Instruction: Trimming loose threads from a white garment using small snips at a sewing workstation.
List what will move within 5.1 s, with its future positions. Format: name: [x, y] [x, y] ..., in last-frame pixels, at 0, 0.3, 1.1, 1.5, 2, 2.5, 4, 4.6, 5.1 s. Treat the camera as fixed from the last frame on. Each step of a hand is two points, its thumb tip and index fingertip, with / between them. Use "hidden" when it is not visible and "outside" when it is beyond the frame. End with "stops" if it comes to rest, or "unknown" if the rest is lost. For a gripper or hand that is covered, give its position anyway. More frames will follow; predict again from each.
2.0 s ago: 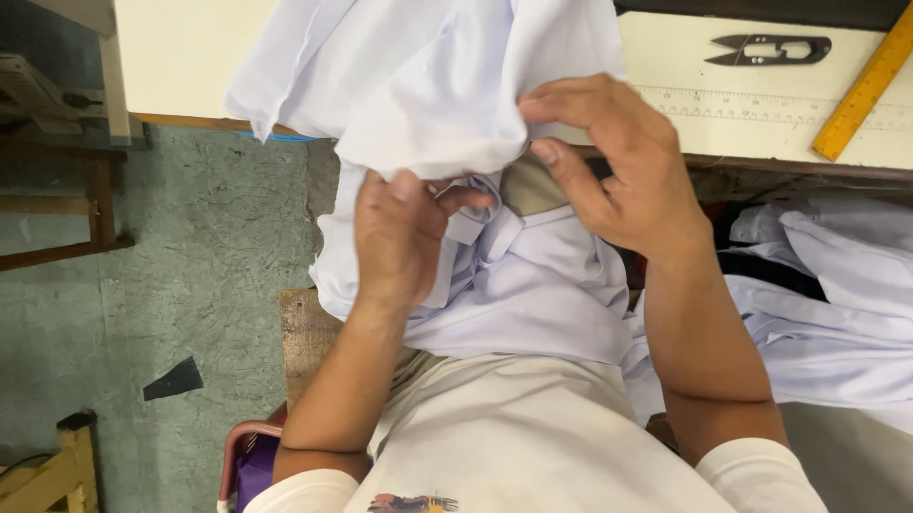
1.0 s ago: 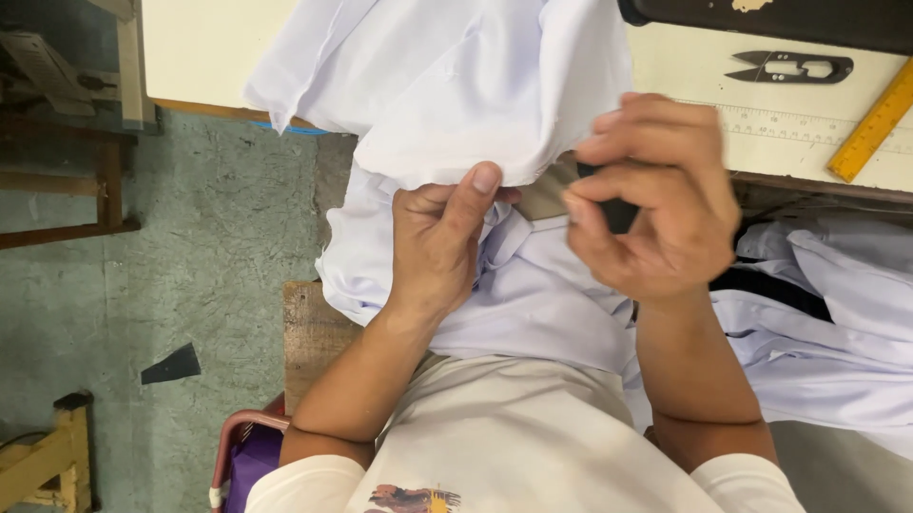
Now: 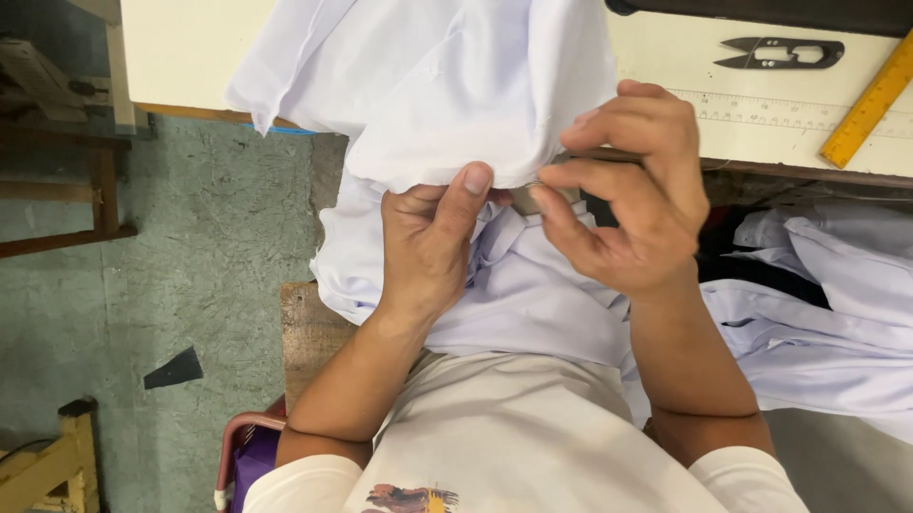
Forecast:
white shirt with round emblem: [449, 150] [454, 150] [464, 131] [462, 131] [454, 133] [458, 134] [474, 129] [479, 126] [486, 124]
left hand: [481, 169]/[505, 193] [475, 168]/[499, 183] [451, 152]/[452, 125] [514, 162]/[501, 156] [508, 171]/[499, 163] [504, 170]/[503, 139] [471, 155]/[480, 159] [543, 180]/[519, 151] [552, 177]/[534, 173]
right hand: [542, 178]/[553, 173] [583, 185]/[589, 177] [574, 145]/[582, 139] [586, 153]/[593, 154] [588, 175]/[590, 170] [576, 168]/[584, 163] [565, 178]/[588, 163] [576, 166]/[554, 160] [626, 188]/[619, 150]

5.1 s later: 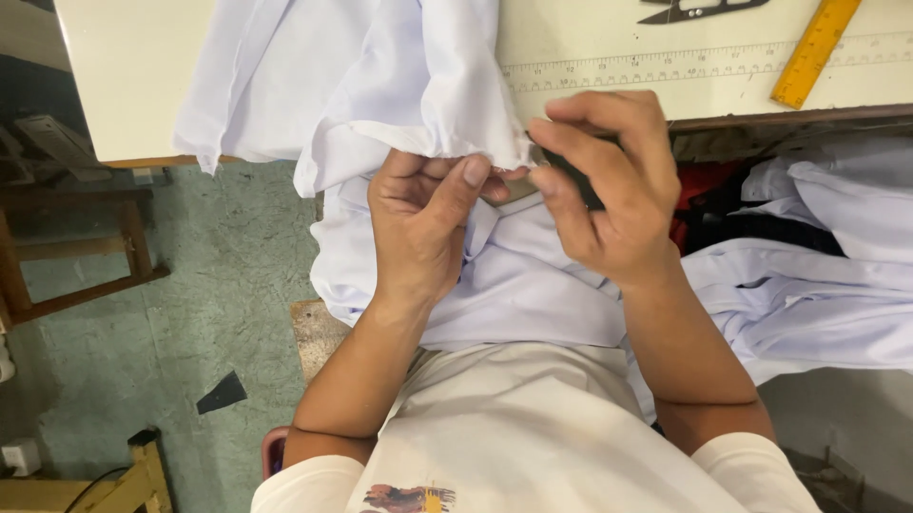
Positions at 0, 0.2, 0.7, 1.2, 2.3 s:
white shirt with round emblem: [407, 125] [406, 128] [408, 148] [417, 153] [432, 150]
left hand: [482, 166]/[467, 164] [480, 167]/[480, 150] [498, 186]/[504, 200] [528, 185]/[521, 214] [526, 171]/[528, 199]
right hand: [542, 168]/[533, 130] [508, 178]/[515, 150] [569, 195]/[571, 194] [565, 267]/[595, 225] [592, 202]/[589, 190]

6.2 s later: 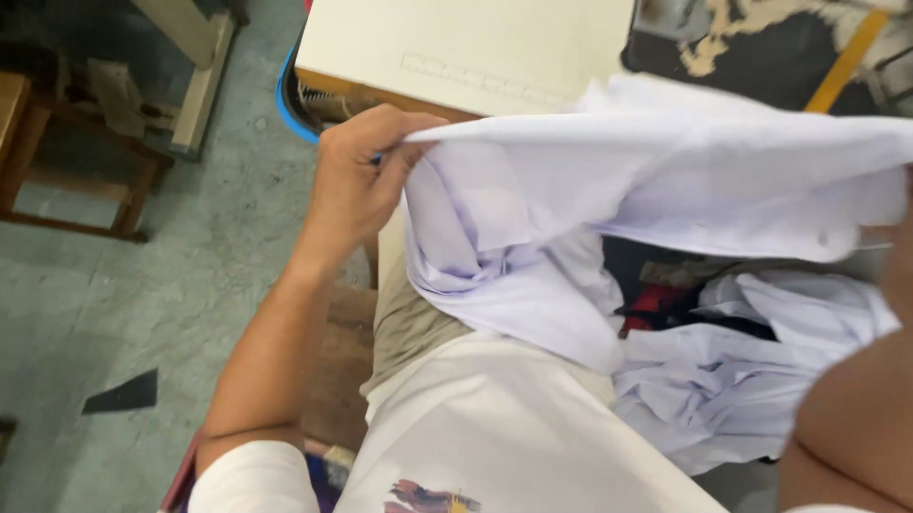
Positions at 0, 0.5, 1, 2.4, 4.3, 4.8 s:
white shirt with round emblem: [571, 207] [767, 166] [673, 262] [583, 242] [539, 81] [464, 38]
left hand: [437, 135]/[451, 125] [586, 219]/[598, 208] [613, 226]/[639, 162] [491, 246]/[493, 223] unknown

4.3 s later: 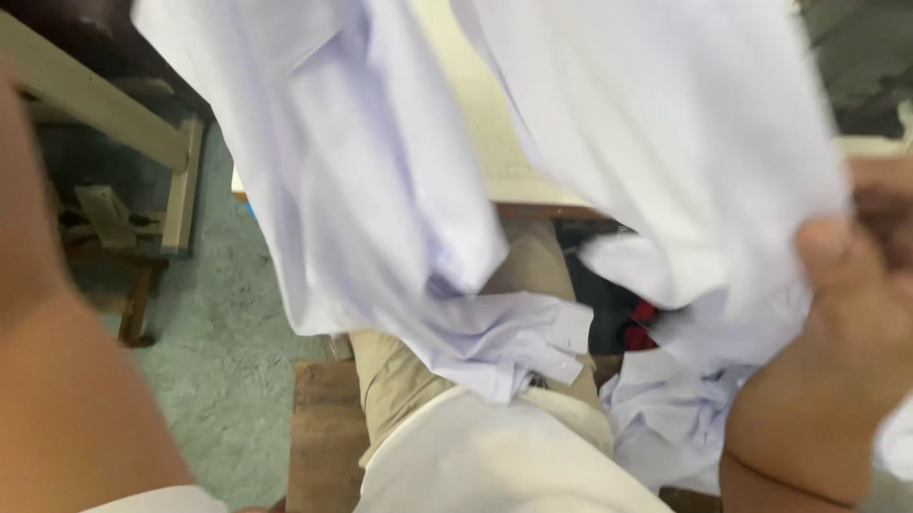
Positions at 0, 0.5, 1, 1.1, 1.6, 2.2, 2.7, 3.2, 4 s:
white shirt with round emblem: [449, 178] [388, 131] [396, 151] [389, 135] [397, 151] [384, 123] [383, 110] [391, 129] [339, 136]
right hand: [791, 226]/[802, 180] [555, 302]/[537, 283] [491, 274]/[500, 256] [489, 282]/[501, 291] [485, 361]/[515, 342] [532, 133]/[502, 117] [494, 96]/[502, 55] [489, 104]/[492, 67] [341, 263]/[379, 101]

